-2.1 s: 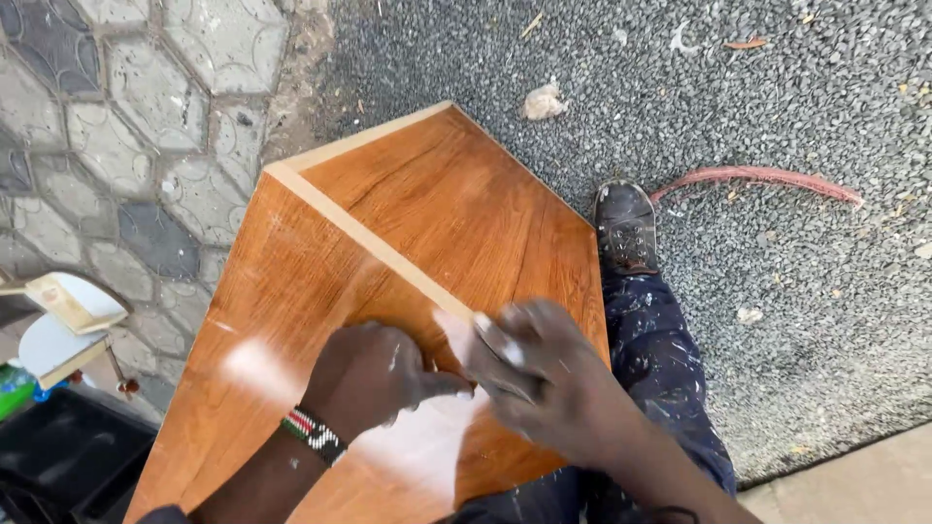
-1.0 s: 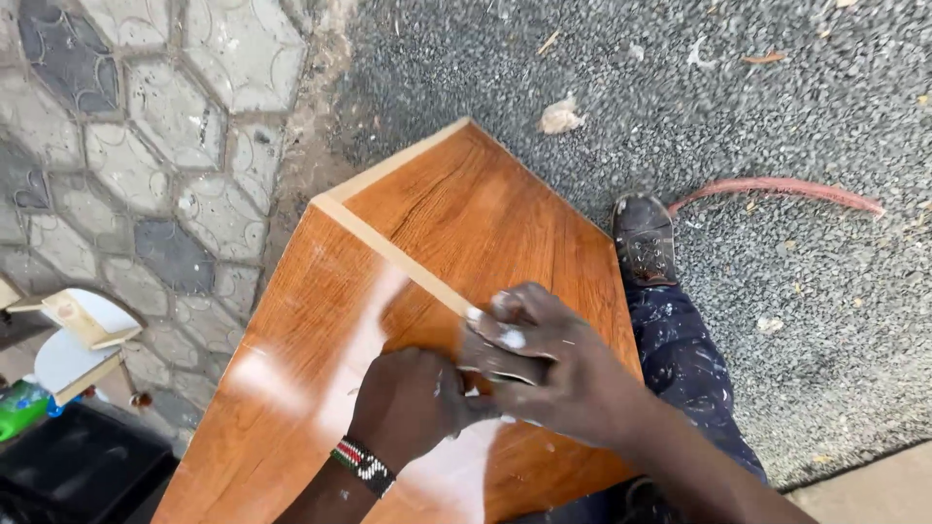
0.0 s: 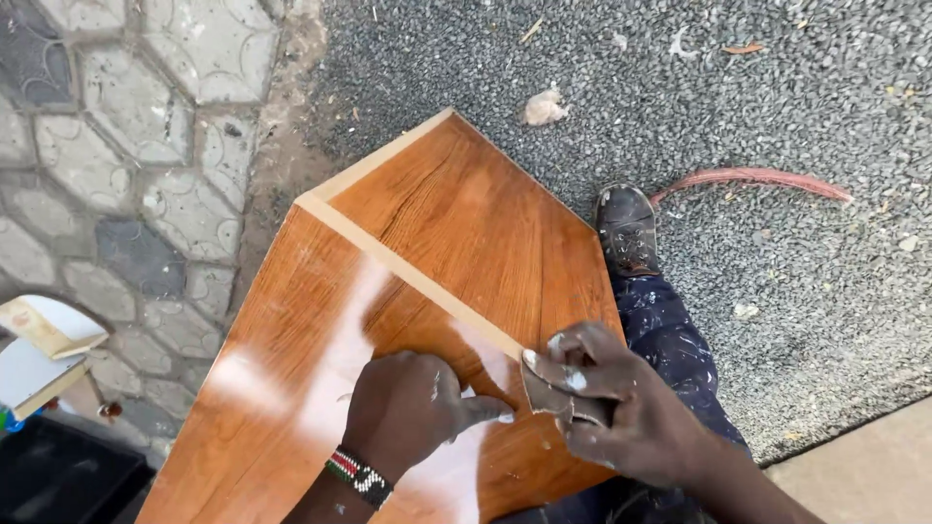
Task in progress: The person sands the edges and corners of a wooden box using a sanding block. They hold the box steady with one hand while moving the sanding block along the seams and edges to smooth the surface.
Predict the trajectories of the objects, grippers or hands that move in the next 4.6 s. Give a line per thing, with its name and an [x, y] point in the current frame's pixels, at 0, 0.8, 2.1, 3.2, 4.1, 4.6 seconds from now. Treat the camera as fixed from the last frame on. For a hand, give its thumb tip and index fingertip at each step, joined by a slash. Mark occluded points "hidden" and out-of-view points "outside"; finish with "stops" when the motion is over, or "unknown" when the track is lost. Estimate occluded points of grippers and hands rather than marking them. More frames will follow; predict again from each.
folded dark sandpaper: [559, 393] [493, 327] [604, 428] [622, 438] [669, 478] [625, 436]
left hand: [516, 408]/[445, 436] [512, 403]/[455, 402] [575, 408]/[515, 452] [583, 412]/[511, 451] [586, 417]/[513, 456] [585, 407]/[509, 444]
right hand: [555, 419]/[544, 385] [493, 369]/[474, 324] [612, 465]/[602, 431] [627, 477]/[625, 445] [656, 493]/[661, 480] [631, 466]/[623, 432]

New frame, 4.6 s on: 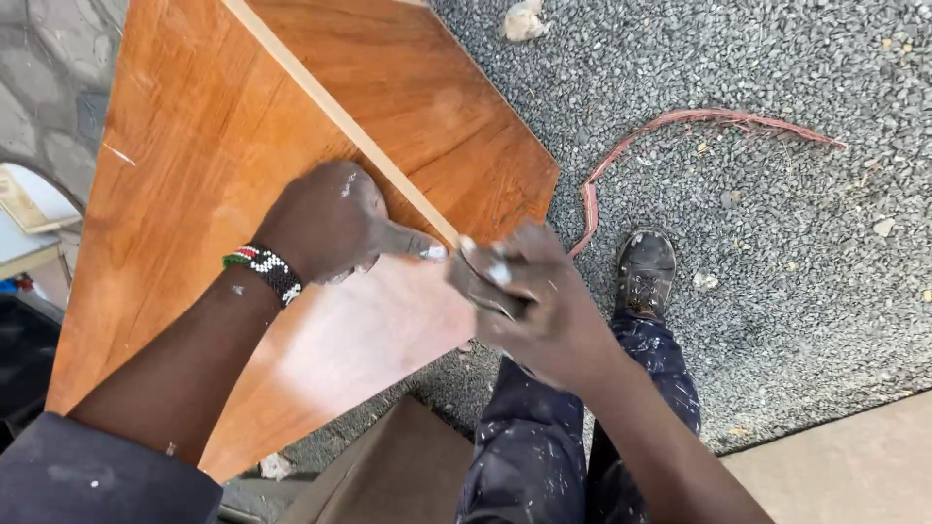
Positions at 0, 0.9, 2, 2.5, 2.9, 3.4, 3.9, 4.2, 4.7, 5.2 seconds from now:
folded dark sandpaper: [484, 285] [595, 339] [541, 376] [508, 309] [526, 329] [491, 295] [511, 317] [513, 317] [483, 289] [523, 328]
left hand: [445, 244]/[351, 257] [562, 423]/[532, 446] [464, 289]/[380, 315] [468, 291]/[384, 306] [473, 287]/[385, 309] [473, 284]/[384, 305] [471, 289]/[385, 299] [477, 285]/[390, 311] [473, 279]/[389, 306] [469, 288]/[385, 310]
right hand: [482, 315]/[483, 283] [574, 370]/[574, 306] [516, 402]/[515, 359] [494, 332]/[494, 279] [505, 339]/[498, 298] [487, 318]/[479, 281] [498, 334]/[487, 288] [497, 330]/[488, 294] [482, 308]/[476, 273] [516, 342]/[507, 303]

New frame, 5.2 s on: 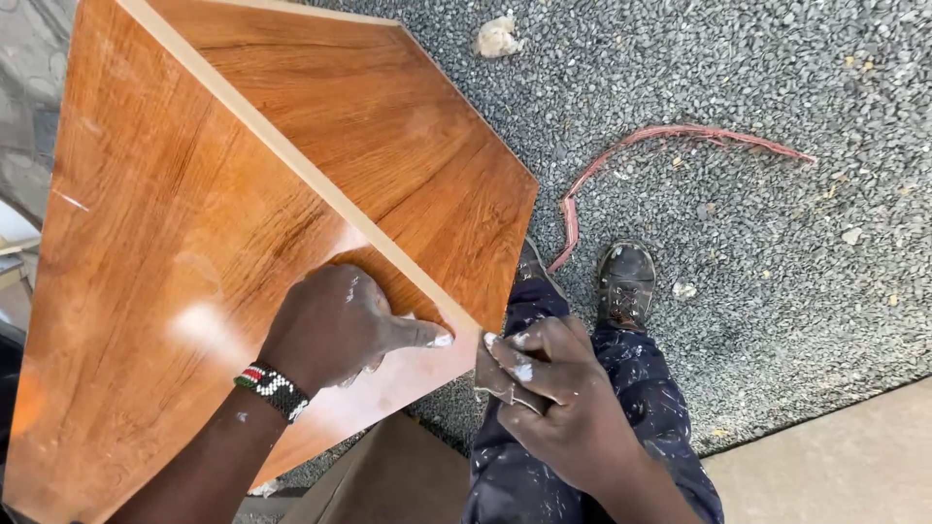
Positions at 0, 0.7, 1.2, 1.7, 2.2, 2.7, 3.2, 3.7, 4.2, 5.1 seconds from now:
folded dark sandpaper: [504, 376] [482, 356] [485, 352] [578, 378] [605, 372] [573, 379] [498, 363] [491, 351] [432, 304] [489, 362]
left hand: [448, 334]/[362, 363] [446, 326]/[360, 357] [442, 326]/[368, 358] [431, 290]/[375, 317] [578, 487]/[579, 431] [484, 366]/[488, 350] [399, 301]/[305, 316] [409, 287]/[327, 319] [404, 280]/[326, 312] [414, 290]/[324, 312]
right hand: [497, 389]/[487, 351] [468, 373]/[466, 330] [478, 373]/[472, 331] [570, 405]/[568, 344] [584, 400]/[597, 335] [545, 406]/[556, 335] [490, 393]/[476, 338] [473, 364]/[454, 326] [439, 322]/[429, 296] [478, 361]/[467, 327]

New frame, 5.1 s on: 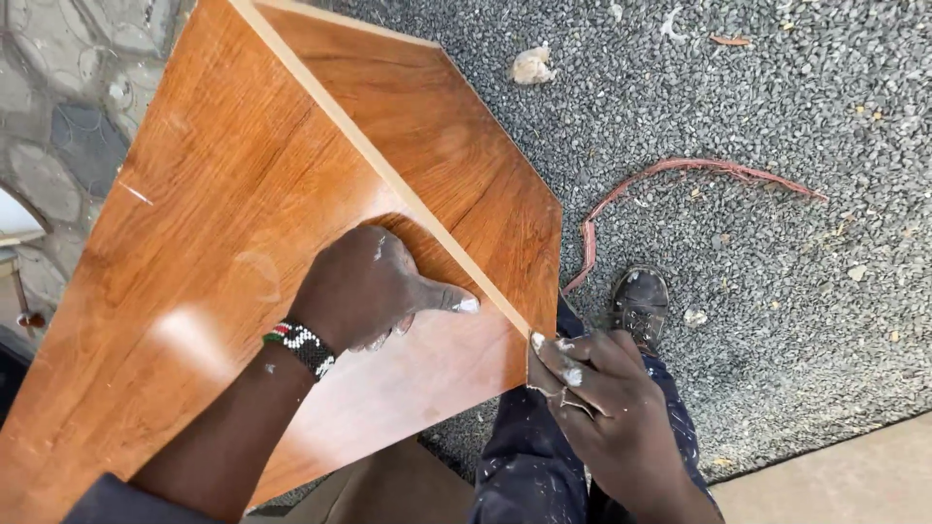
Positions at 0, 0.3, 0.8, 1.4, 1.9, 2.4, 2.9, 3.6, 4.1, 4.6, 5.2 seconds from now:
folded dark sandpaper: [555, 378] [548, 369] [537, 353] [537, 355] [504, 313] [465, 285] [548, 376] [540, 350] [664, 409] [660, 407] [642, 413]
left hand: [474, 305]/[388, 323] [474, 305]/[393, 333] [477, 301]/[402, 328] [470, 297]/[395, 330] [423, 245]/[397, 316] [410, 251]/[398, 311] [407, 255]/[394, 319] [399, 250]/[390, 309] [446, 244]/[424, 240] [562, 416]/[568, 379] [583, 495]/[600, 453]
right hand: [543, 377]/[534, 343] [527, 368]/[515, 344] [518, 353]/[516, 328] [511, 351]/[509, 327] [481, 313]/[482, 297] [455, 282]/[444, 269] [523, 357]/[518, 339] [514, 359]/[513, 333] [637, 420]/[653, 370] [630, 422]/[652, 361] [609, 433]/[647, 336]

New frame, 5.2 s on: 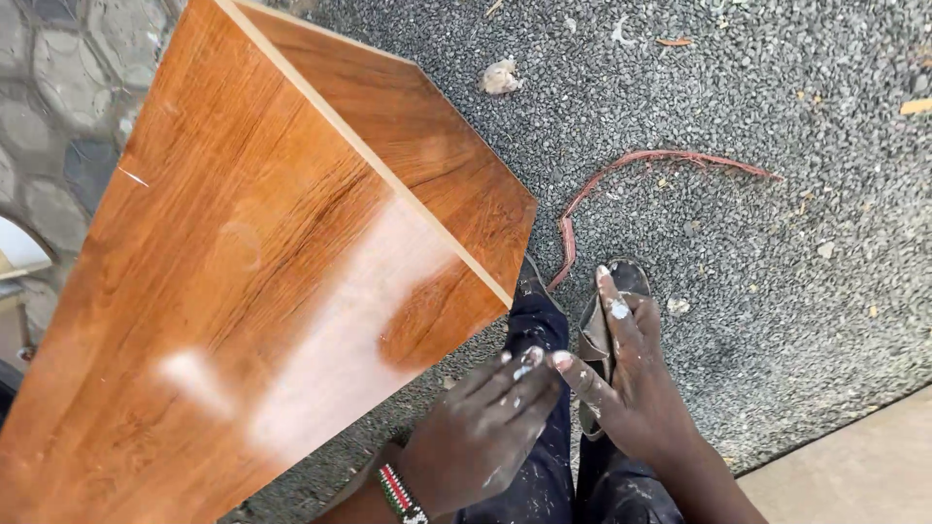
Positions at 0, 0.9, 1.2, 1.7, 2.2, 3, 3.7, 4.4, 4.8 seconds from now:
folded dark sandpaper: [597, 342] [357, 171] [305, 94] [301, 122] [619, 343] [446, 232] [335, 159] [272, 70] [388, 192]
left hand: [545, 422]/[560, 382] [313, 218]/[301, 176] [312, 219]/[301, 171] [324, 229]/[304, 180] [473, 278]/[427, 227] [206, 72]/[158, 32] [142, 29]/[156, 35] [153, 30]/[167, 44] [152, 25]/[163, 31]
right hand: [565, 359]/[600, 274] [320, 203]/[343, 160] [311, 145]/[281, 104] [291, 170]/[292, 109] [586, 348]/[631, 283] [419, 251]/[451, 163] [315, 168]/[331, 76] [234, 82]/[270, 44] [354, 202]/[399, 157]

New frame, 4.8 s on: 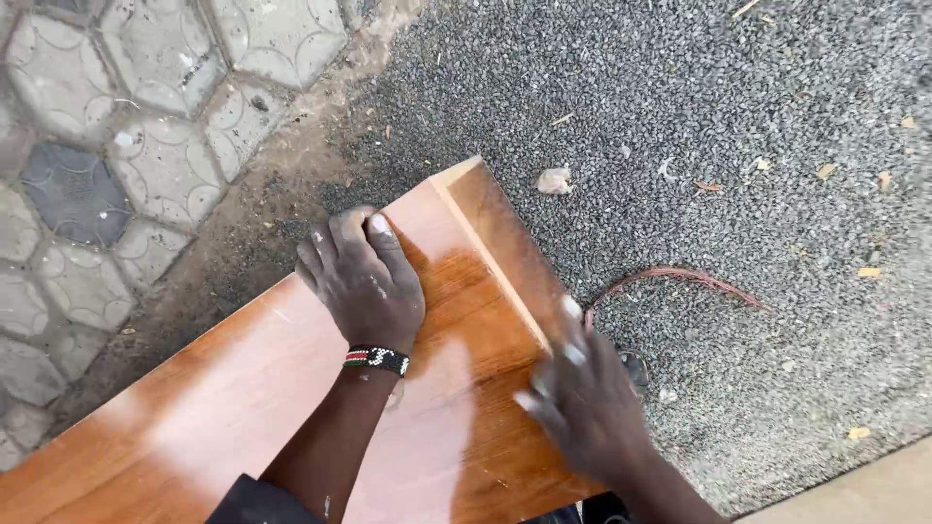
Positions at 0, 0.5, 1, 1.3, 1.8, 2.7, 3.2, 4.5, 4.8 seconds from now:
folded dark sandpaper: [549, 378] [732, 429] [753, 466] [741, 471] [648, 502] [610, 458] [577, 419] [756, 488] [702, 489]
left hand: [375, 219]/[370, 211] outside/[700, 502] [498, 256]/[472, 235] outside [599, 458]/[540, 494] [536, 444]/[531, 436] [502, 446]/[505, 435] outside [635, 491]/[637, 455]
right hand: [522, 388]/[551, 338] [712, 423]/[769, 362] [736, 455]/[782, 405] [718, 465]/[738, 433] [627, 509]/[633, 464] [580, 456]/[612, 386] [551, 412]/[590, 375] [730, 492]/[771, 437] [676, 505]/[690, 458]

